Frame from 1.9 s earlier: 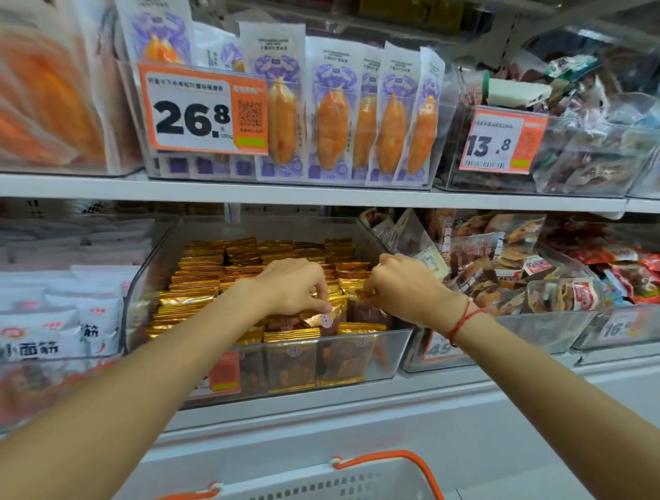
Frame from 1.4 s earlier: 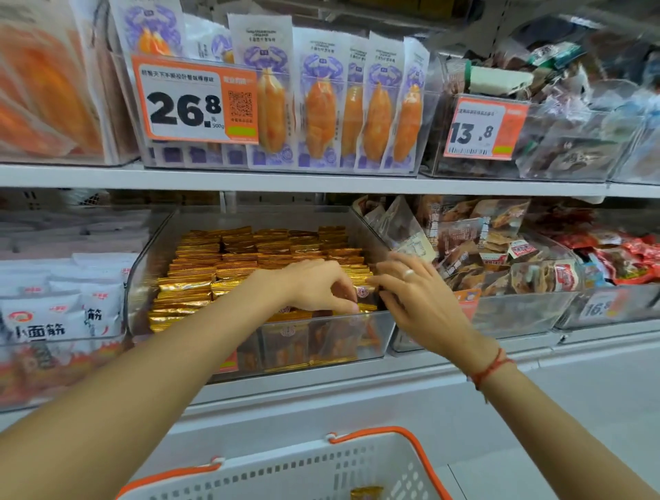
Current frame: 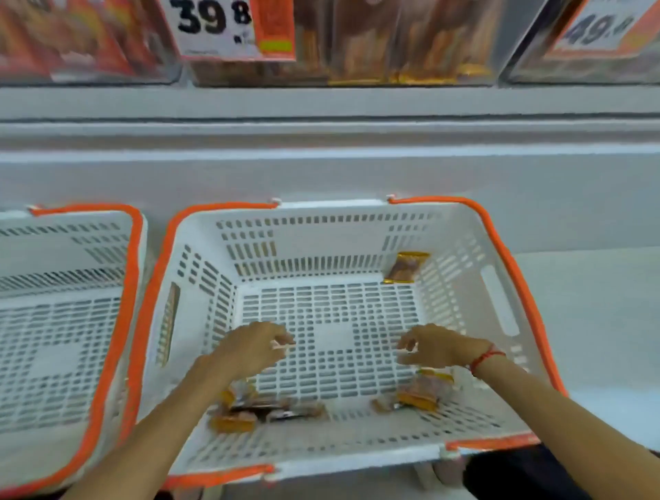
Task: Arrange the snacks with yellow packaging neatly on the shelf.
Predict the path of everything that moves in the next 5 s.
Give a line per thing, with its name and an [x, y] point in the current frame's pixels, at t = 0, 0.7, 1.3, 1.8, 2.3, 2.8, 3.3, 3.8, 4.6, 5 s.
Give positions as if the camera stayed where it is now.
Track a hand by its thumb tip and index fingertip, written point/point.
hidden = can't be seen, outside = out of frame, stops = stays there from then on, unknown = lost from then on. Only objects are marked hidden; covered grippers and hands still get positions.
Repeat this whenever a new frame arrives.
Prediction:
gold-edged brown snack packet: [296, 412] [313, 304] [333, 226] outside outside outside [405, 42] [407, 68] [437, 19] [437, 19]
gold-edged brown snack packet: [425, 390] [367, 291] [353, 223] outside outside outside [474, 22] [460, 65] [504, 23] [504, 23]
gold-edged brown snack packet: [406, 268] [406, 268] [406, 268] [406, 268] [406, 268] [406, 268] [406, 268] [406, 268] [394, 272] [366, 278]
gold-edged brown snack packet: [265, 405] [265, 405] [265, 405] hidden hidden hidden hidden hidden [304, 321] [318, 291]
left hand: [287, 348]/[292, 338] [298, 295]/[304, 310] [333, 209]/[341, 206] outside outside outside outside outside [298, 319]/[291, 299] [317, 293]/[318, 288]
right hand: [396, 357]/[396, 343] [377, 282]/[363, 281] [352, 235]/[375, 191] outside [548, 6]/outside outside outside outside [413, 280]/[404, 266] [375, 265]/[368, 270]

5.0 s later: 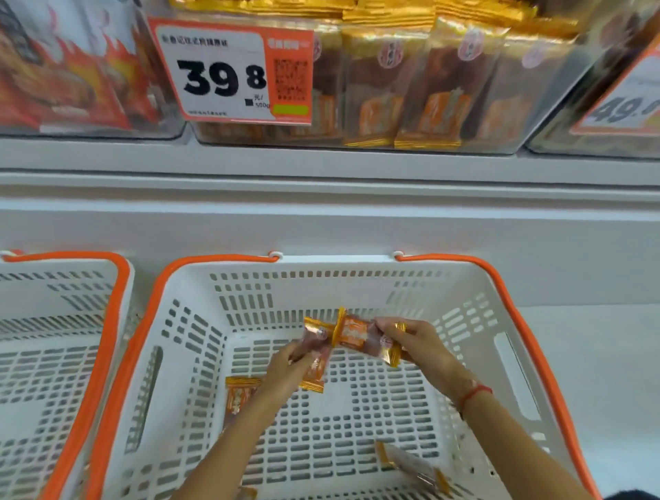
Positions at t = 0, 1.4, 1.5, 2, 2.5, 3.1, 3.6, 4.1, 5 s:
gold-edged brown snack packet: [368, 337] outside outside outside outside [457, 78] stops
gold-edged brown snack packet: [317, 354] outside hidden outside outside hidden hidden hidden hidden
gold-edged brown snack packet: [239, 403] [239, 403] [239, 403] [239, 403] [239, 403] [239, 403] [239, 403] [239, 403] [301, 345]
gold-edged brown snack packet: [415, 467] [415, 467] [415, 467] [415, 467] [415, 467] [415, 467] [415, 467] [415, 467] [368, 358]
left hand: [315, 352]/[316, 346] [523, 2]/outside [406, 10]/outside [373, 11]/[376, 21] outside [393, 44]/outside [406, 112]/[409, 52] [331, 216]/[347, 159] [296, 339]/[297, 338]
right hand: [379, 325]/[372, 330] [635, 15]/outside outside outside outside [471, 42]/[467, 2] [429, 98]/[464, 60] [445, 241]/[448, 199] [367, 338]/[360, 337]

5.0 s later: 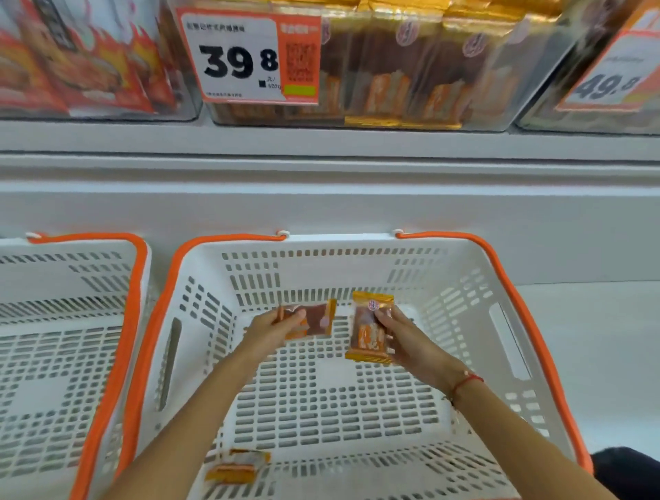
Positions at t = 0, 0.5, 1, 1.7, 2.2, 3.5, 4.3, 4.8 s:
gold-edged brown snack packet: [308, 320] [417, 134] outside outside outside [447, 72] [442, 86] [442, 86]
gold-edged brown snack packet: [371, 328] outside outside outside outside outside outside [538, 41]
left hand: [304, 313]/[304, 314] [419, 154]/[416, 126] outside outside outside [491, 19]/[464, 33] [510, 12]/[492, 25] outside
right hand: [370, 311]/[363, 311] [559, 111]/[553, 75] outside outside outside outside outside [545, 28]/[527, 11]

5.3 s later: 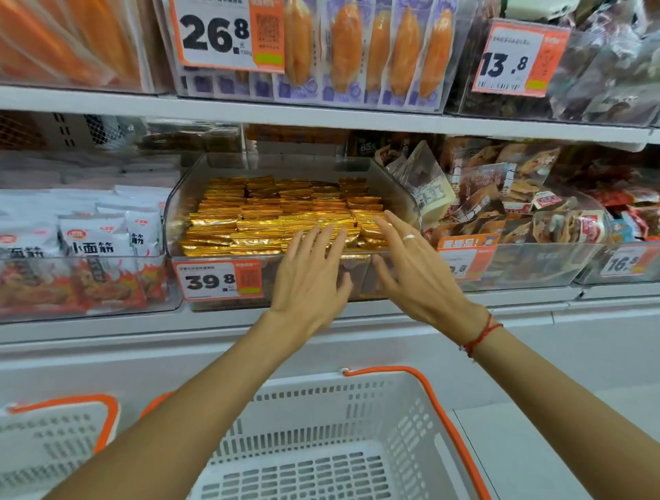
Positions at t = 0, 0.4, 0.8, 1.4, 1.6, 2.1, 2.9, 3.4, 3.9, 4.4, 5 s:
gold-edged brown snack packet: hidden hidden outside outside [208, 482] [194, 220] [125, 196] [168, 223] [191, 231] [194, 241] [203, 253]
left hand: [352, 270]/[346, 224] [335, 296]/[334, 238] outside/[110, 489] outside [196, 476]/[204, 470] [177, 210]/[176, 189] [127, 191]/[118, 173] [176, 218]/[170, 204] [198, 219]/[217, 199] [203, 238]/[212, 225] [214, 242]/[225, 244]
right hand: [375, 254]/[378, 225] [368, 286]/[372, 244] outside outside [232, 441]/[219, 458] [222, 237]/[227, 222] [214, 251]/[219, 241] [224, 239]/[221, 239] [250, 254]/[244, 247] [263, 247]/[261, 239] [259, 260]/[259, 246]

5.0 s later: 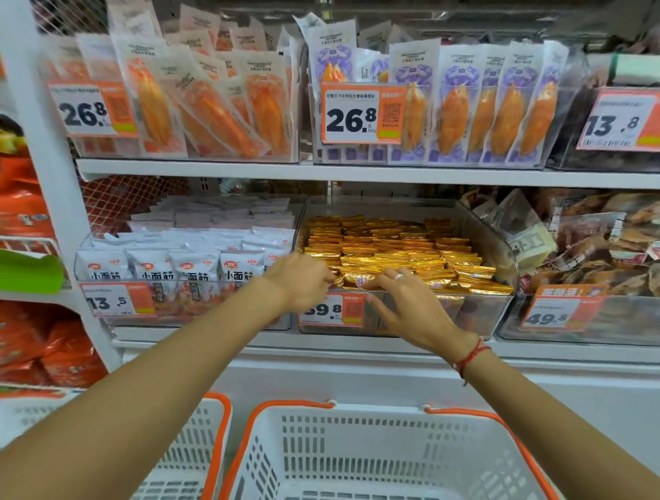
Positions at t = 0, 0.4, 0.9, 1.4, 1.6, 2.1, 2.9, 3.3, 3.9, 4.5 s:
left hand: [328, 278]/[333, 278] [311, 329]/[318, 276] [311, 323]/[308, 302] [360, 269]/[354, 247] [362, 278]/[353, 259] [367, 271]/[349, 252] [383, 266]/[364, 251] [231, 257]/[240, 243] [219, 261]/[225, 247] [234, 258]/[234, 222]
right hand: [363, 295]/[361, 282] [325, 300]/[323, 274] [323, 300]/[324, 285] [377, 270]/[383, 253] [375, 279]/[379, 263] [400, 267]/[398, 248] [417, 271]/[422, 257] [311, 274]/[308, 260] [229, 265]/[233, 257] [250, 240]/[249, 237]

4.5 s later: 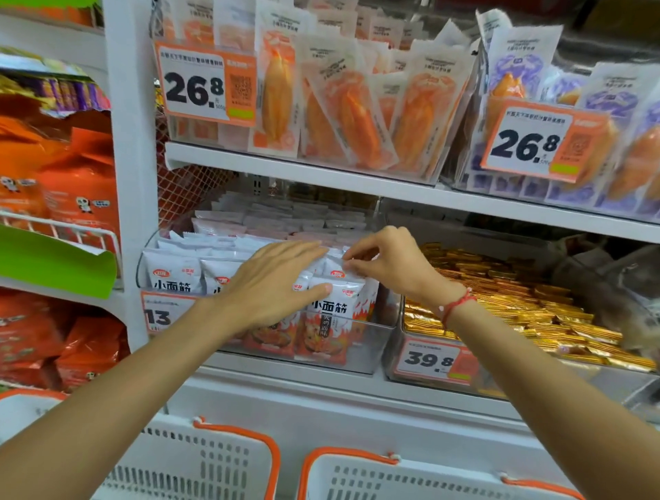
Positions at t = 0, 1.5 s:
left hand: [331, 284]/[328, 239] [245, 269]/[237, 237]
right hand: [344, 263]/[341, 259] [309, 269]/[320, 245]

